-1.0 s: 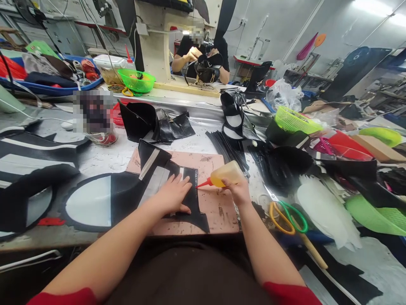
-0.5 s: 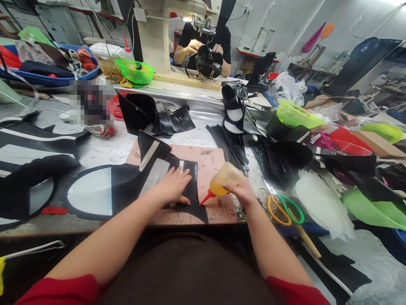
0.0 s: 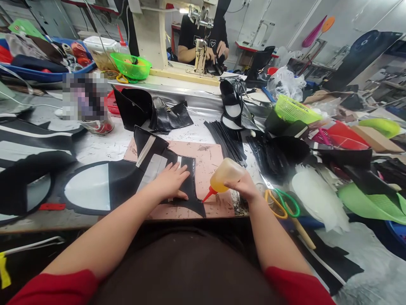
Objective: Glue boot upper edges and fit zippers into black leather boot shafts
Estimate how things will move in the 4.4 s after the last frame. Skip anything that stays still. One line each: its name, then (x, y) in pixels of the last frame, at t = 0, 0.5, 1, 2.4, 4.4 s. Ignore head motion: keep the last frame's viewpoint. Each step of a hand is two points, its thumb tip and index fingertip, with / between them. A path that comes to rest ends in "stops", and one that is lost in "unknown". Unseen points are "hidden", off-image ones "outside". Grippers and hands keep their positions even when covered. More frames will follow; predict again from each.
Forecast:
glue squeeze bottle with red nozzle: (224, 176) (239, 186) (264, 185) (228, 174) (212, 152)
black boot upper with white strips: (141, 178) (142, 178) (166, 186) (154, 185) (152, 186)
left hand: (186, 199)/(188, 175) (175, 195)/(175, 185) (138, 176)/(149, 182) (185, 210)/(188, 172) (185, 210)/(184, 174)
right hand: (223, 183)/(223, 170) (245, 186)/(232, 184) (268, 190)/(261, 176) (226, 180)/(225, 171) (209, 159)/(212, 149)

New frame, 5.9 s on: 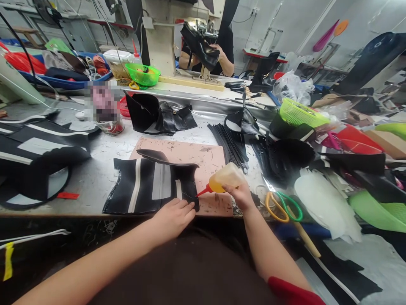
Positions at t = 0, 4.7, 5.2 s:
glue squeeze bottle with red nozzle: (225, 179) (245, 176) (245, 176)
black boot upper with white strips: hidden (334, 274) outside
right hand: (222, 183)/(223, 174) outside unknown

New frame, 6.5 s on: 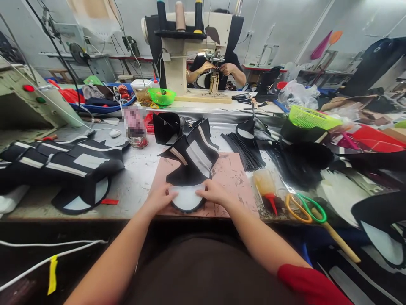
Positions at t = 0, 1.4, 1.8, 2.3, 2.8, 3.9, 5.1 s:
glue squeeze bottle with red nozzle: (265, 185) (265, 185) (263, 184) (279, 160) (243, 153) (244, 157) (245, 174)
black boot upper with white strips: (192, 165) (184, 177) (183, 177) (177, 174) stops
white toe reinforcement piece: (187, 197) (157, 201) (142, 192) (142, 180) (143, 179) stops
left hand: (178, 191)/(176, 191) (156, 196)/(159, 197) (203, 195)/(205, 181) (206, 190)/(214, 175) (205, 189)/(214, 176) (209, 190)/(215, 177) (210, 189)/(215, 176)
right hand: (197, 192)/(201, 194) (245, 174)/(254, 164) (256, 177)/(265, 181) (285, 160)/(274, 158) (237, 155)/(249, 152) (241, 159)/(248, 156) (245, 177)/(249, 166)

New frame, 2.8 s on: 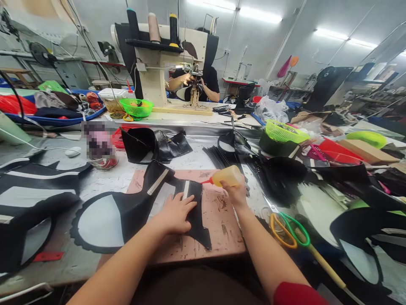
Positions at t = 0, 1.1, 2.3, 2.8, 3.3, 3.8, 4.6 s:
glue squeeze bottle with red nozzle: (226, 177) (227, 181) (230, 204) (233, 210) (264, 217) (255, 215) (207, 179)
black boot upper with white strips: (152, 207) (149, 208) (152, 207) (149, 206) (162, 223) (142, 224) (137, 222)
white toe reinforcement piece: (101, 222) (101, 220) (104, 219) (100, 221) (134, 199) (158, 183) (161, 178)
left hand: (185, 224)/(196, 203) (190, 223)/(197, 204) (192, 223)/(198, 203) (193, 222)/(186, 203) (135, 232)/(148, 231) (173, 231)/(172, 222) (177, 232)/(171, 209)
right hand: (220, 180)/(233, 174) (224, 184)/(232, 178) (230, 209)/(233, 193) (235, 212)/(232, 203) (270, 215)/(256, 203) (258, 214)/(245, 203) (204, 180)/(206, 176)

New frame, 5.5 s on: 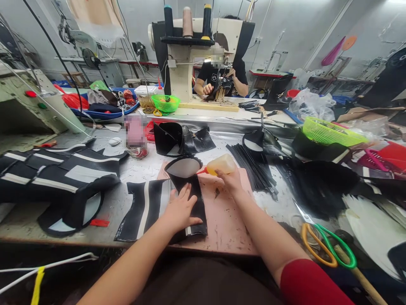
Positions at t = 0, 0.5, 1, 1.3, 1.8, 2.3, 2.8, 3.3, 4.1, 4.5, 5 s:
glue squeeze bottle with red nozzle: (220, 166) (221, 167) (227, 183) (231, 190) (236, 200) (239, 207) (232, 193) (248, 219) (238, 199) (237, 194) (259, 168)
black boot upper with white strips: (165, 205) (165, 204) (166, 204) (166, 203) (167, 202) (166, 200) (166, 202) (166, 204) (179, 173) (171, 109) (197, 105)
white toe reinforcement piece: (184, 168) (185, 167) (185, 167) (186, 166) (187, 166) (188, 166) (188, 167) (186, 168) (144, 124) hidden hidden
left hand: (200, 221)/(194, 201) (200, 219)/(195, 200) (201, 220)/(195, 201) (202, 222)/(196, 200) (202, 232)/(197, 199) (203, 232)/(197, 199) (202, 232)/(197, 199) (199, 213)/(193, 203) (172, 144)/(176, 144) (192, 125)/(190, 114) (212, 225)/(216, 210)
right hand: (215, 169)/(222, 162) (217, 171)/(222, 163) (224, 182)/(227, 175) (229, 191)/(230, 184) (233, 205)/(234, 196) (236, 216)/(237, 198) (227, 201)/(234, 184) (251, 222)/(246, 204) (236, 202)/(241, 194) (236, 198)/(238, 189) (257, 167)/(266, 170)

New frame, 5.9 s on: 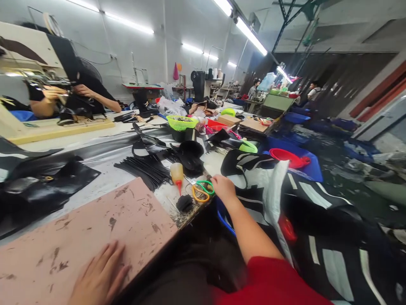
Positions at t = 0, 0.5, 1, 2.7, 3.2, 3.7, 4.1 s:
black boot upper with white strips: hidden hidden hidden (254, 211) (196, 150) (94, 247) (95, 240)
white toe reinforcement piece: hidden (211, 169) (214, 164) hidden outside outside (95, 287)
left hand: (121, 268)/(122, 248) (173, 221)/(174, 209) (189, 207)/(190, 197) unknown
right hand: (212, 178)/(212, 181) (208, 159)/(207, 160) (220, 152)/(217, 151) (268, 212)/(264, 214) (191, 113)/(197, 113) outside (116, 266)/(127, 266)

